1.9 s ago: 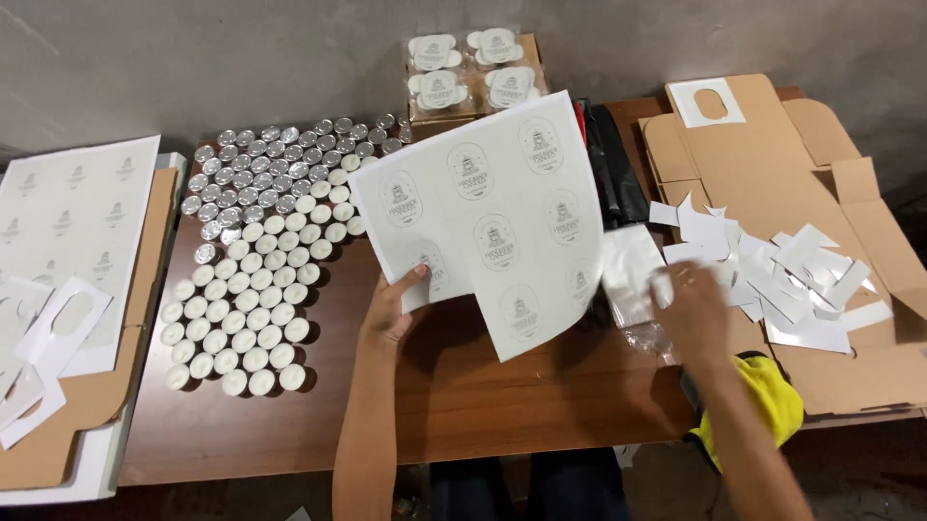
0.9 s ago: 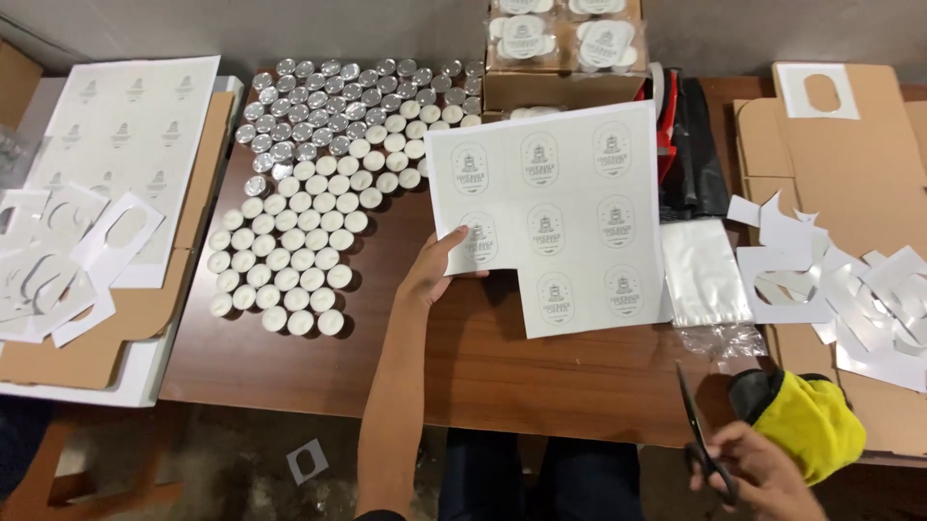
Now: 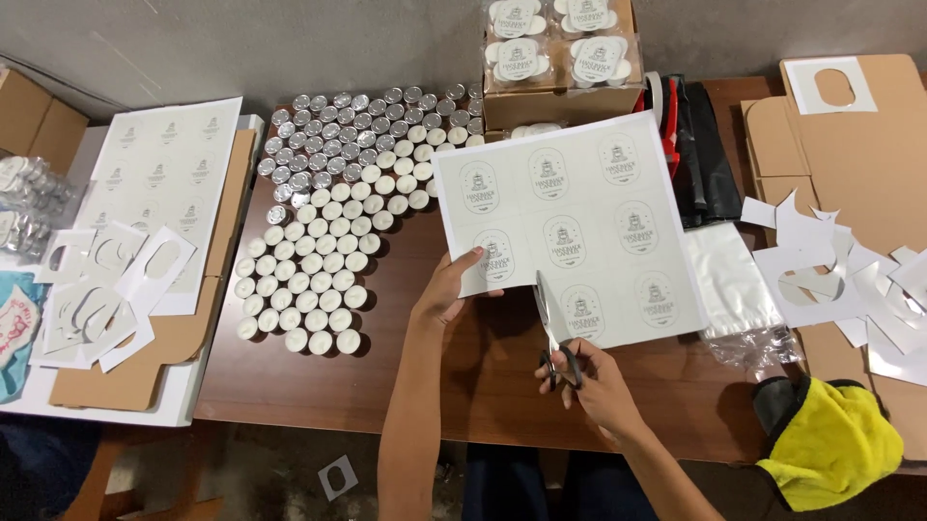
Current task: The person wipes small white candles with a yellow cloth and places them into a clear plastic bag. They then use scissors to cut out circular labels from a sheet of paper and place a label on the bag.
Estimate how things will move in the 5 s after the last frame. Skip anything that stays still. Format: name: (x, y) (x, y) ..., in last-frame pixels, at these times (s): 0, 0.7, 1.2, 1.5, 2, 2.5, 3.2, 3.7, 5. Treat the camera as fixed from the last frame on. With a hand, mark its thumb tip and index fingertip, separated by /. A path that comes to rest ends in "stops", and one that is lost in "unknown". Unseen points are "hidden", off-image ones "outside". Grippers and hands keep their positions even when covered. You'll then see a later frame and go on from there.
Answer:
printed label sheet: (565, 232) (584, 240) (589, 239) (587, 238) (593, 239) (608, 264) (604, 286) (604, 301) (617, 308)
black-handled scissors: (553, 340) (563, 328) (562, 328) (562, 323) (567, 311) (573, 297) (604, 316) (619, 283) (592, 275)
left hand: (483, 248)/(490, 233) (501, 253)/(506, 248) (505, 256)/(510, 253) (504, 255)/(510, 251) (506, 260)/(519, 257) (524, 274)/(535, 269) (496, 273)/(505, 266) (510, 274)/(518, 274) (517, 279)/(525, 285)
right hand: (551, 351)/(557, 369) (557, 341)/(564, 355) (559, 344)/(566, 350) (558, 347)/(569, 351) (560, 331)/(574, 340) (565, 312)/(577, 325) (616, 335)/(621, 340) (630, 300)/(641, 297) (612, 297)/(620, 288)

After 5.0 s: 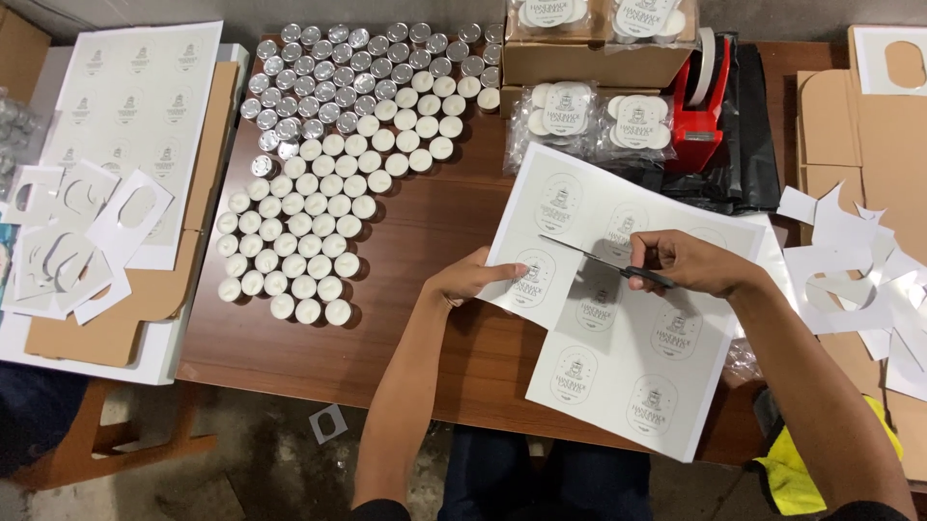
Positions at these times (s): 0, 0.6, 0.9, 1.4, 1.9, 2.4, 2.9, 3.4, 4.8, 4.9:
printed label sheet: (630, 301) (632, 310) (627, 310) (633, 319) (625, 313) (618, 317) (740, 319) (918, 305) (879, 302) (879, 302)
black-handled scissors: (608, 263) (586, 258) (581, 253) (579, 231) (513, 295) (516, 294) (516, 294) (516, 294) (555, 252) (539, 265)
single printed paper label: hidden hidden hidden (529, 284) (455, 216) (462, 216) (491, 224) (498, 228) (466, 210) (469, 210)
left hand: (525, 263)/(533, 269) (534, 275)/(545, 280) (530, 273)/(540, 277) (530, 270)/(539, 269) (452, 214)/(459, 205) (456, 214)/(468, 211) (483, 222)/(490, 229) (507, 239)/(507, 226) (481, 213)/(471, 200) (483, 220)/(461, 209)
right hand: (628, 290)/(637, 281) (605, 281)/(618, 262) (594, 275)/(617, 253) (587, 258)/(604, 242) (540, 318)/(540, 310) (682, 361)/(737, 368) (848, 408)/(875, 400) outside (551, 275)/(551, 287) (531, 285)/(535, 299)

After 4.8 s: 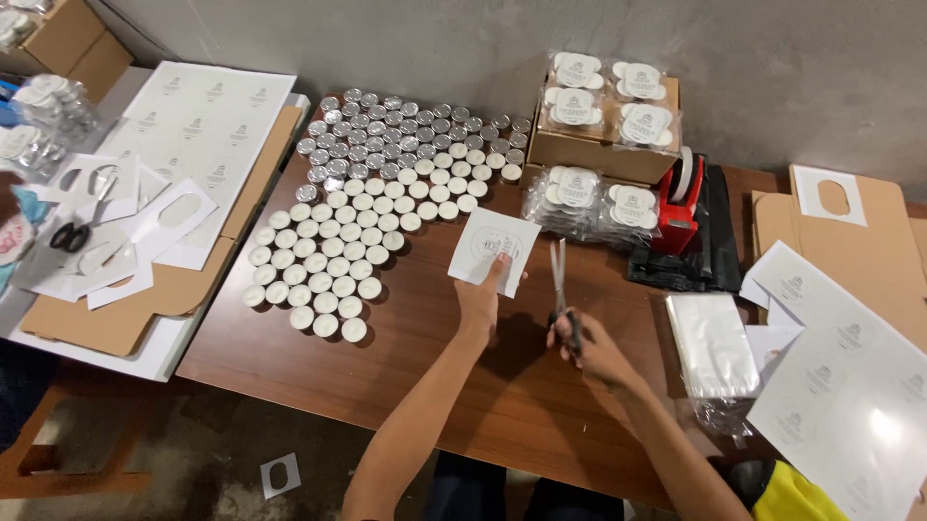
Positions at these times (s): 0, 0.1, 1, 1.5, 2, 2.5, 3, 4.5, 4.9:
black-handled scissors: (561, 301) (546, 310) (550, 311) (553, 309) (560, 308) (559, 308) (560, 310) (559, 321) (558, 319)
single printed paper label: (494, 250) (494, 253) (517, 267) (522, 268) (527, 269) (529, 268) (531, 268) (523, 277) (522, 279)
left hand: (509, 254)/(498, 245) (507, 262)/(486, 252) (539, 278)/(514, 257) (542, 283)/(519, 259) (545, 288)/(523, 257) (544, 292)/(524, 260) (546, 289)/(530, 259) (530, 297)/(526, 270) (528, 299)/(527, 268)
right hand: (557, 320)/(555, 332) (538, 326)/(540, 340) (537, 327)/(548, 341) (537, 322)/(548, 338) (543, 316)/(553, 333) (548, 323)/(558, 338) (550, 325)/(556, 336) (550, 343)/(560, 342) (551, 345)/(560, 345)

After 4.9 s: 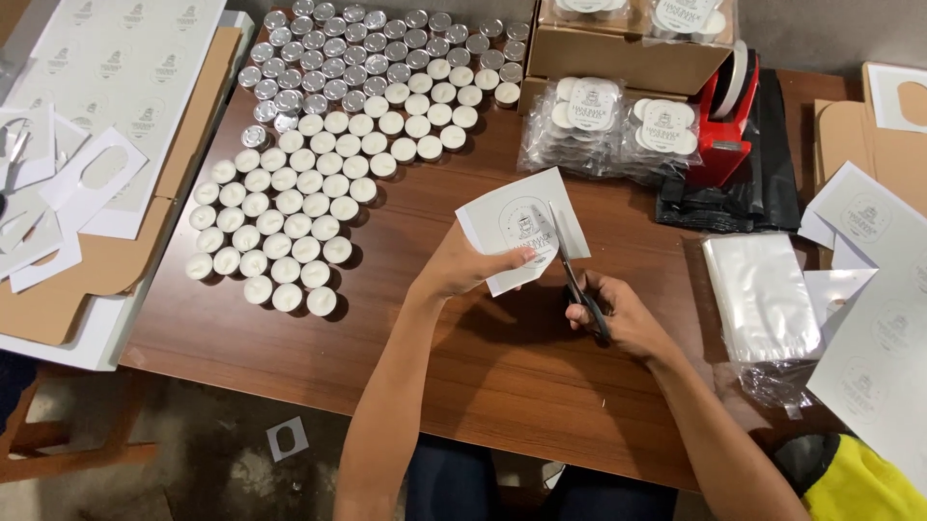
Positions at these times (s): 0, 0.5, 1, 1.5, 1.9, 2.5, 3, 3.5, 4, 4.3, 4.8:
single printed paper label: (524, 227) (525, 230) (527, 233) (528, 237) (531, 239) (531, 250) (544, 239) (553, 239) (554, 236) (555, 233) (532, 218)
left hand: (532, 254)/(529, 213) (535, 257)/(532, 216) (535, 263)/(532, 218) (538, 266)/(536, 218) (541, 271)/(540, 222) (537, 282)/(540, 233) (535, 254)/(533, 223) (580, 253)/(562, 251) (574, 244)/(559, 248) (577, 245)/(562, 245) (548, 227)/(540, 223)

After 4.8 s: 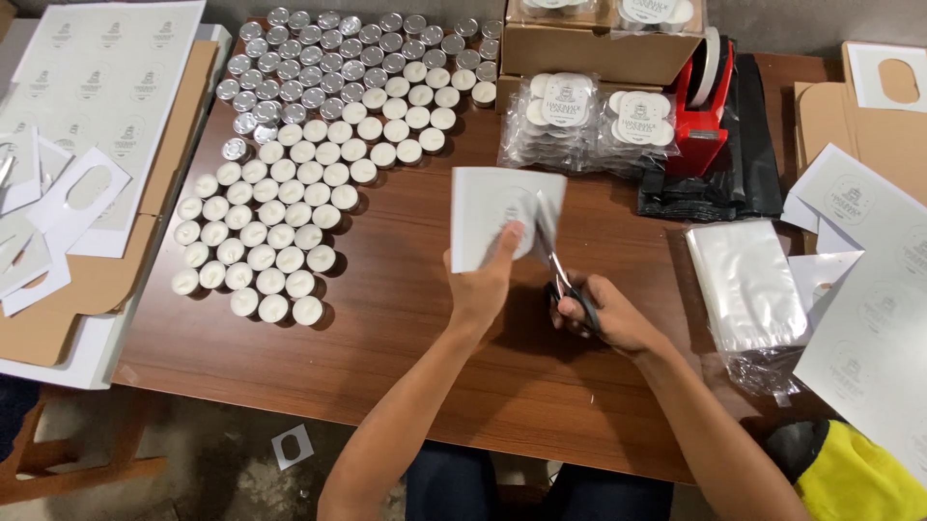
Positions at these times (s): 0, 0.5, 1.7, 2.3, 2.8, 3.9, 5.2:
black-handled scissors: (556, 266) (562, 274) (578, 262) (579, 267) (579, 267) (575, 278) (565, 274)
single printed paper label: (508, 219) (503, 212) (532, 230) (529, 234) (523, 237) (509, 248) (510, 236)
left hand: (524, 227)/(516, 223) (519, 216)/(512, 227) (547, 245)/(543, 237) (541, 251)/(540, 238) (537, 260)/(535, 242) (523, 273)/(519, 260) (544, 242)/(536, 239)
right hand: (552, 301)/(558, 305) (556, 300)/(571, 316) (566, 299)/(581, 300) (570, 300)/(583, 299) (573, 305)/(583, 299) (572, 315)/(585, 305) (555, 310)/(570, 303)

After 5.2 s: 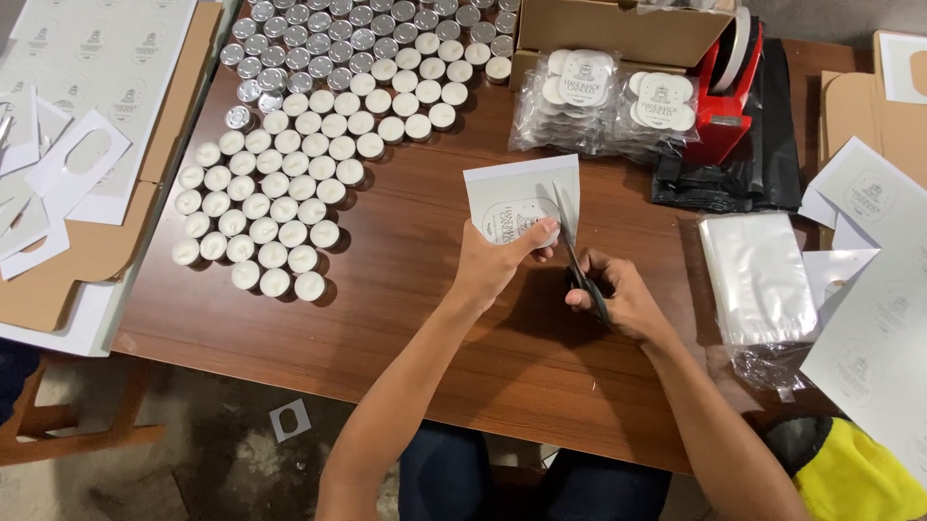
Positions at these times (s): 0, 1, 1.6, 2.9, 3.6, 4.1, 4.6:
left hand: (557, 224)/(548, 222) (553, 234)/(542, 231) (549, 243)/(540, 236) (540, 217)/(535, 214) (544, 218)/(539, 239) (544, 224)/(540, 241) (541, 229)/(536, 249)

